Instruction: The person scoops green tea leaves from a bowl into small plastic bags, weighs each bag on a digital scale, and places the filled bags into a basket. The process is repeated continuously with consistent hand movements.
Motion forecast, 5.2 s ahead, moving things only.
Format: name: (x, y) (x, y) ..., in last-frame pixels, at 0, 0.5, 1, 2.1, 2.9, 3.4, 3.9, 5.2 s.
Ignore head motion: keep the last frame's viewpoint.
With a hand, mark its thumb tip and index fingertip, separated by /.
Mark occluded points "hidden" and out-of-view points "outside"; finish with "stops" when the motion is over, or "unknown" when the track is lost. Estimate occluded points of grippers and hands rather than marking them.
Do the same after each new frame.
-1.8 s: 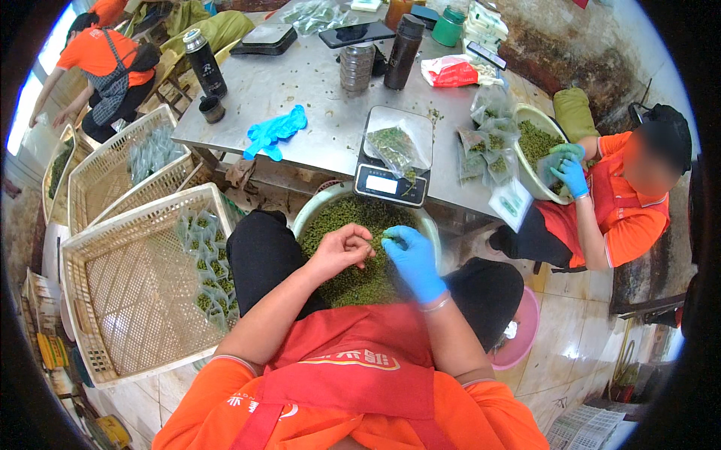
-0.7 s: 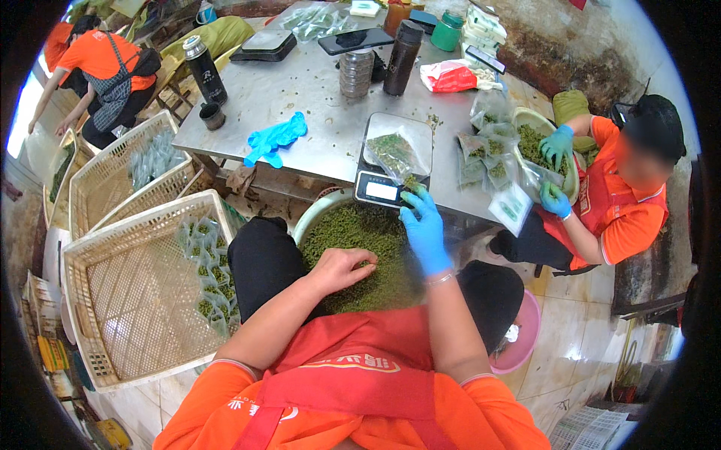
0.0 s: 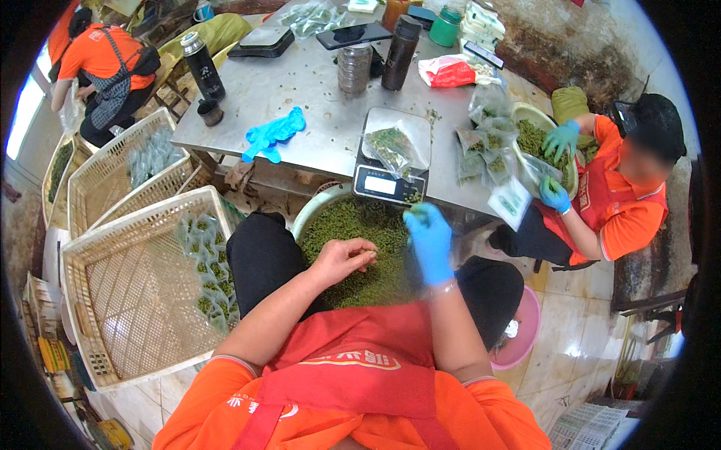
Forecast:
small plastic bag of green leaves: (391, 150) (391, 150) (391, 150) (391, 150) (339, 165) (350, 170) (322, 172) (190, 245)
small plastic bag of green leaves: (472, 143) (472, 143) (472, 143) (472, 143) (472, 143) (472, 143) (472, 142) (386, 142)
left hand: (371, 254)/(374, 251) (373, 262)/(372, 253) (372, 257)/(371, 255) (367, 249)/(368, 239) (340, 189)/(327, 167) (334, 197)/(336, 163) (330, 180)/(307, 164) (198, 248)/(185, 254)
right hand: (406, 215)/(412, 210) (416, 211)/(418, 210) (396, 237)/(397, 224) (423, 208)/(425, 192) (349, 189)/(344, 180) (347, 197)/(344, 184) (473, 158)/(471, 141) (390, 248)/(387, 234)

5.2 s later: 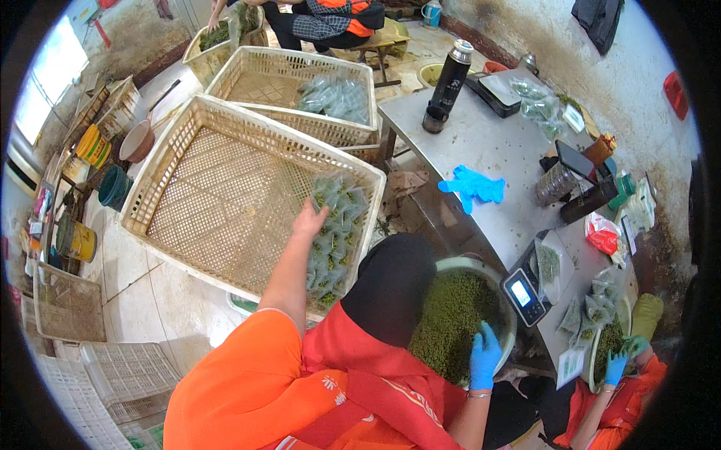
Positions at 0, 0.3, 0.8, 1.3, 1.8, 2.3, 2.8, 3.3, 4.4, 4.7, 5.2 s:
left hand: (326, 206)/(307, 199) (335, 195)/(320, 180) (458, 343)/(473, 331) (468, 323)/(468, 319) (468, 325)/(476, 312) (479, 328)/(487, 319) (465, 333)/(470, 324) (469, 325)/(464, 321) (477, 317)/(471, 321) (475, 315)/(471, 317) (462, 330)/(474, 317)
right hand: (478, 336)/(483, 325) (452, 342)/(462, 338) (464, 340)/(466, 338) (485, 345)/(492, 334) (535, 296)/(542, 284) (491, 325)/(498, 317) (475, 335)/(479, 327) (546, 308)/(549, 295) (529, 316)/(535, 305) (513, 328)/(514, 318) (470, 339)/(471, 333)

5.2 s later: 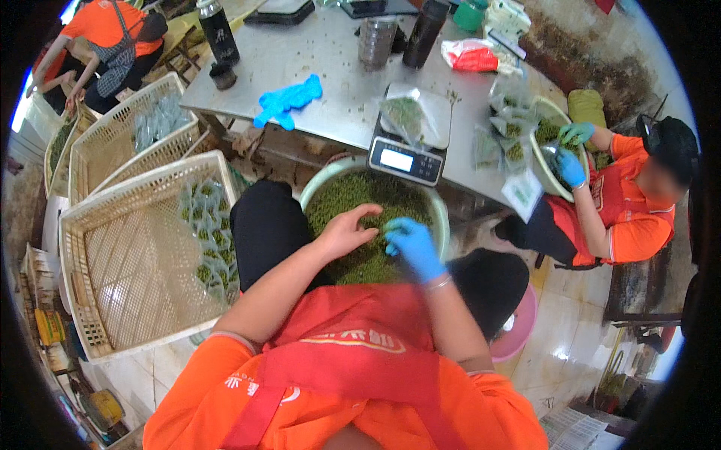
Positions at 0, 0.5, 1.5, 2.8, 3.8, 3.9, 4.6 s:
small plastic bag of green leaves: (404, 117) (404, 117) (404, 117) (380, 116) (336, 143) (339, 143) (162, 218)
small plastic bag of green leaves: (486, 150) (486, 150) (486, 150) (486, 150) (488, 148) (486, 149) (404, 119)
left hand: (373, 232)/(377, 212) (378, 220)/(381, 222) (379, 239)/(380, 235) (356, 153)/(345, 130) (343, 148)/(324, 134) (345, 147)/(325, 135) (167, 216)/(158, 221)
right hand: (389, 234)/(387, 228) (404, 224)/(404, 217) (436, 168)/(436, 155) (395, 148)/(394, 140) (477, 167)/(489, 151) (479, 162)/(490, 149) (428, 170)/(427, 152)

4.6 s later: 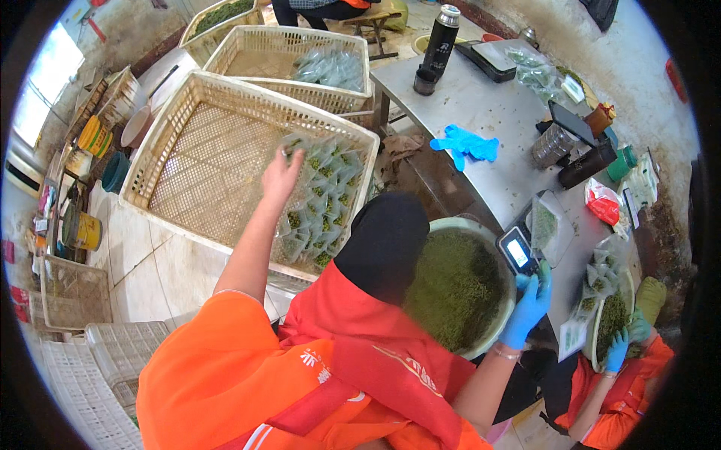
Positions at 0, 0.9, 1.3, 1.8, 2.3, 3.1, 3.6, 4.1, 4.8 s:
left hand: (303, 153)/(287, 149) (428, 235)/(434, 222) (456, 311)/(459, 301) (445, 312)/(448, 301) (455, 247)/(456, 238) (467, 296)/(469, 294) (469, 283)/(462, 289) (469, 282)/(467, 284) (469, 291)/(469, 288)
right hand: (530, 275)/(538, 261) (429, 312)/(434, 306) (463, 311)/(463, 305) (455, 308)/(457, 300) (456, 290)/(459, 286) (486, 293)/(482, 292) (533, 255)/(533, 246) (475, 320)/(476, 311) (473, 299)/(474, 291)

